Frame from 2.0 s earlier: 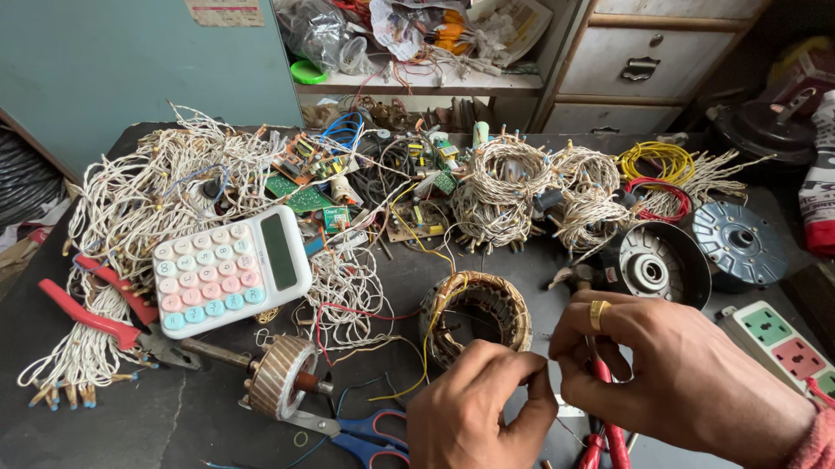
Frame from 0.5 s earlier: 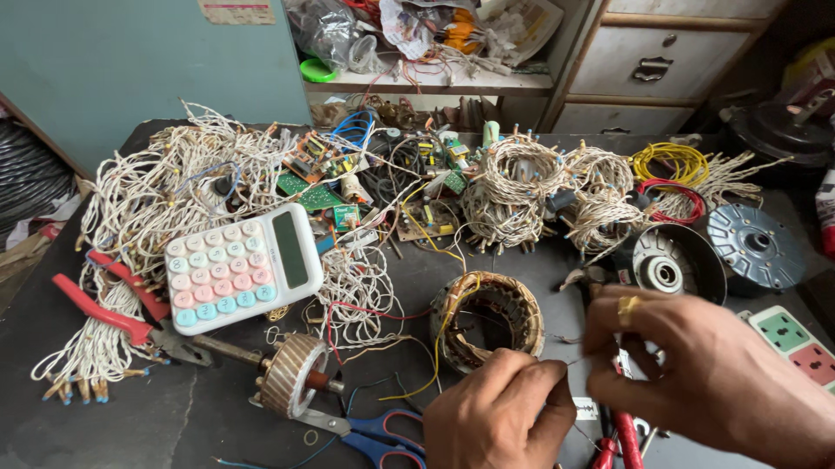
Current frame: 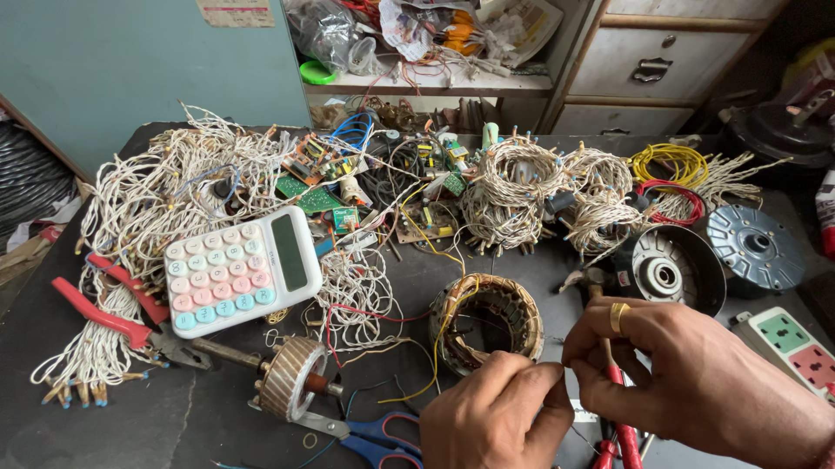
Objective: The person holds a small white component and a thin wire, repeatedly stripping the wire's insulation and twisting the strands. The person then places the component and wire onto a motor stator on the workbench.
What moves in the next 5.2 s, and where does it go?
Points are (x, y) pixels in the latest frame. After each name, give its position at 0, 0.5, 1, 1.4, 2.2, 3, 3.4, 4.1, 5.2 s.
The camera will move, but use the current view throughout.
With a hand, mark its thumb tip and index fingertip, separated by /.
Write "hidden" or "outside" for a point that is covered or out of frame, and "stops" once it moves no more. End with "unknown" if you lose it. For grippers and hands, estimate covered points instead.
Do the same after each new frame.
razor blade: (582, 410) (582, 410) (582, 410) (582, 410) hidden hidden (592, 379) (554, 373) (565, 373)
thin copper wire: (565, 366) (568, 367) (570, 363) (567, 368) (592, 439) (588, 433) (571, 416) (538, 383) (546, 384)
left hand: (564, 398)/(553, 374) (559, 400)/(553, 387) (555, 388)/(550, 379) (568, 394)/(557, 378) (564, 375)/(552, 371) (551, 377)/(533, 356) (541, 372)/(522, 363) (521, 384)/(518, 383) (480, 344)/(497, 347)
right hand: (581, 390)/(580, 361) (606, 367)/(589, 333) (622, 358)/(621, 330) (594, 392)/(584, 370) (590, 424)/(592, 395) (598, 438)/(605, 425) (610, 390)/(603, 375) (564, 385)/(561, 375) (573, 385)/(574, 375)

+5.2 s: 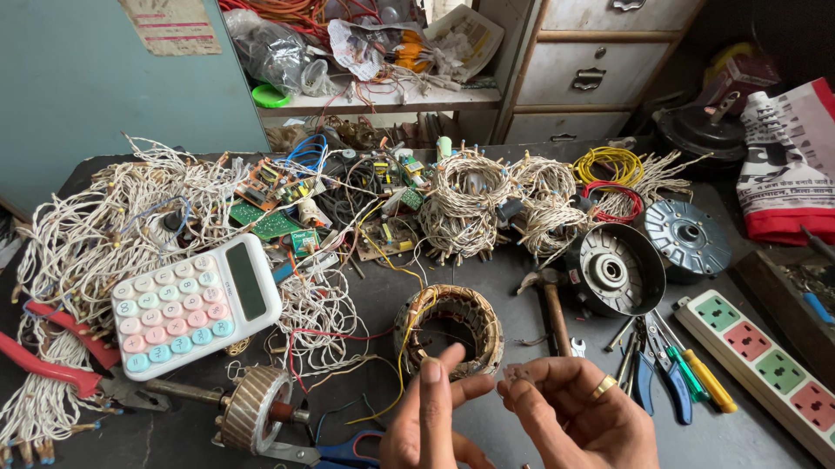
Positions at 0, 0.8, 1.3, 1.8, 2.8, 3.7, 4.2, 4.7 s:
razor blade: (514, 374) (515, 366) (498, 365) (497, 372) (499, 368) stops
left hand: (429, 355)/(451, 355) (407, 364)/(466, 375) (405, 361)/(474, 374) (421, 370)/(476, 381) (432, 390)/(475, 387) (433, 386)/(474, 381) (431, 401)/(470, 386) (405, 386)/(469, 380)
right hand: (521, 385)/(523, 375) (525, 373)/(526, 365) (504, 375)/(510, 365) (505, 378)/(504, 376) (502, 376)/(506, 371) (502, 370)/(506, 371) (503, 379)/(503, 373) (505, 369)/(504, 369)

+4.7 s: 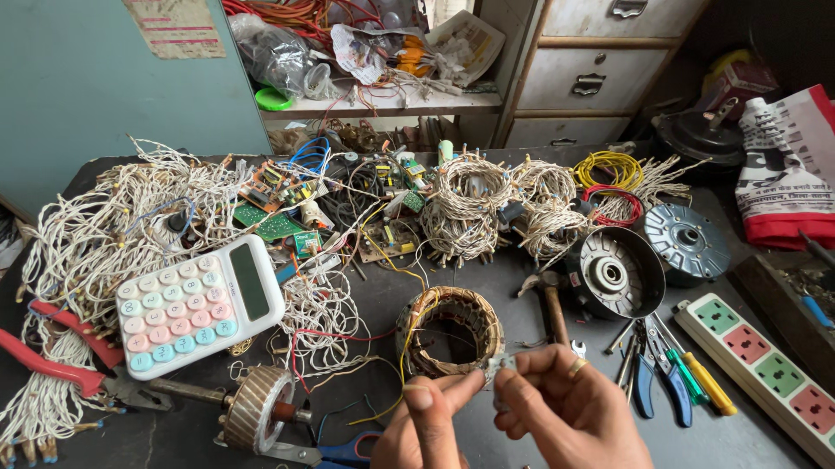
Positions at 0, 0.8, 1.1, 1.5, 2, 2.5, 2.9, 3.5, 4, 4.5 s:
razor blade: (498, 367) (530, 360) (496, 370) (492, 373) (508, 363) (491, 372) (514, 356) (489, 375) (537, 346) (480, 367)
thin copper wire: hidden (504, 398) hidden hidden hidden hidden (498, 393) (509, 402) (519, 410) hidden
left hand: (410, 389)/(472, 384) (388, 395)/(444, 387) (416, 389)/(474, 393) (409, 397)/(468, 388) (393, 381)/(459, 386) (397, 398)/(464, 384) (360, 384)/(441, 370) (392, 379)/(468, 387) (343, 372)/(442, 379) (374, 359)/(465, 386)
right hand: (508, 373)/(507, 373) (540, 369)/(539, 369) (501, 372)/(502, 382) (499, 378)/(496, 382) (515, 374)/(511, 372) (494, 378)/(493, 376) (520, 364)/(522, 360) (493, 377)/(492, 378) (548, 357)/(545, 359) (482, 374)/(486, 370)

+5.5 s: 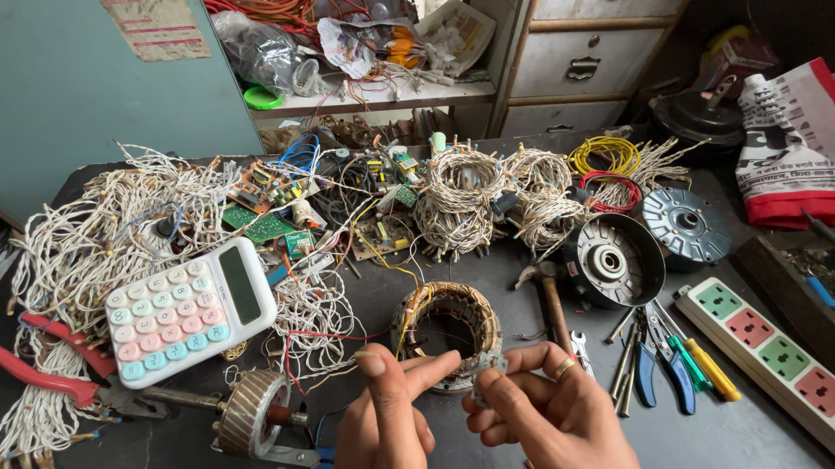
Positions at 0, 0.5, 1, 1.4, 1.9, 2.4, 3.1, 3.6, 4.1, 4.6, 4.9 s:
razor blade: (488, 369) (479, 369) (532, 347) (481, 366) (492, 350) (471, 360) (464, 375) (481, 336) (462, 364) (465, 351) (478, 343)
thin copper wire: hidden hidden (542, 431) (530, 420) (517, 407) (504, 401) (514, 406) (521, 410) stops
left hand: (362, 360)/(441, 368) (381, 358)/(460, 369) (321, 375)/(424, 380) (387, 359)/(465, 394) (372, 353)/(450, 386) (331, 334)/(476, 394) (302, 345)/(480, 410) (330, 335)/(481, 414) (315, 346)/(488, 393) (295, 354)/(455, 423) (327, 339)/(478, 412)
right hand: (498, 375)/(502, 380) (483, 373)/(484, 372) (539, 362)/(543, 354) (486, 380)/(491, 373) (502, 359)/(502, 347) (482, 368)/(471, 357) (475, 396)/(469, 390) (498, 350)/(498, 338) (471, 374)/(465, 367) (494, 371)/(485, 361) (492, 353)/(488, 349)

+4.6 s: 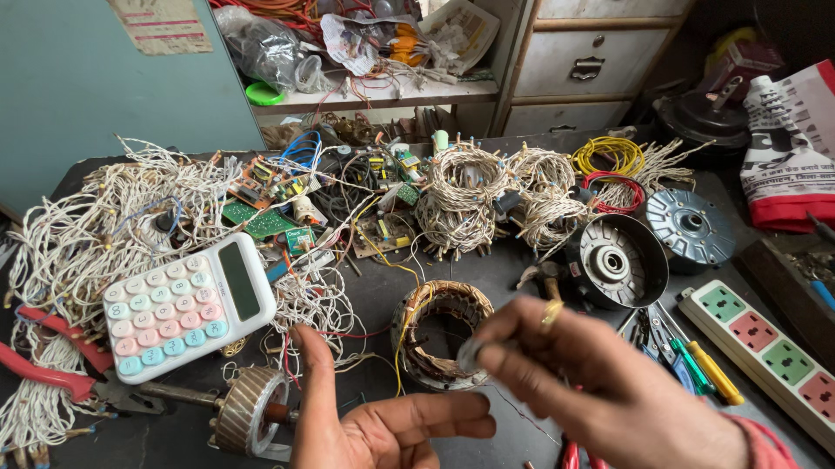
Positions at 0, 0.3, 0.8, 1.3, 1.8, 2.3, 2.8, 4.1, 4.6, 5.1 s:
razor blade: (471, 353) (484, 345) (470, 374) (545, 303) (589, 375) (540, 418) stops
thin copper wire: (519, 412) (523, 414) (525, 412) (527, 410) (527, 410) (508, 400) (511, 407) (514, 401) (543, 428) (543, 426)
left hand: (299, 353)/(458, 424) (330, 338)/(481, 414) (314, 343)/(489, 405) (327, 345)/(476, 433) (467, 380)/(523, 424) (514, 410)/(529, 420) (529, 423)/(527, 421) (532, 436)/(533, 414) (534, 434)/(530, 407) (532, 434)/(523, 399)
right hand: (499, 373)/(490, 363) (497, 355)/(493, 351) (482, 387)/(479, 384) (569, 323)/(558, 313) (603, 382)/(597, 373) (565, 402)/(565, 396) (546, 450)/(552, 456) (561, 452)/(576, 436) (558, 459)/(566, 447) (559, 452)/(562, 439)

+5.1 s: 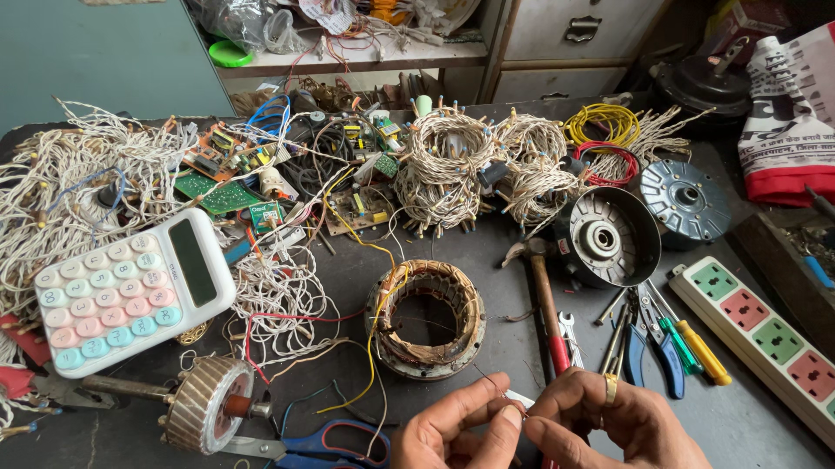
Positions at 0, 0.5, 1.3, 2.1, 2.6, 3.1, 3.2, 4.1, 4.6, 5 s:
thin copper wire: (522, 412) (515, 406) (515, 402) (517, 402) (506, 394) (511, 397) (505, 393) (524, 401) (526, 409) (524, 411)
left hand: (511, 418)/(502, 380) (508, 425)/(492, 381) (510, 416)/(488, 376) (512, 400)/(502, 385) (508, 407)/(499, 380) (509, 400)/(494, 378) (508, 402)/(494, 382) (518, 433)/(501, 390) (520, 425)/(523, 424) (510, 436)/(512, 425)
right hand: (539, 436)/(542, 422) (534, 429)/(537, 416) (556, 419)/(547, 404) (551, 410)/(545, 405) (564, 411)/(565, 391) (549, 417)/(549, 400) (553, 412)/(547, 388) (556, 388)/(543, 396) (547, 415)/(545, 418) (544, 390)/(537, 402)

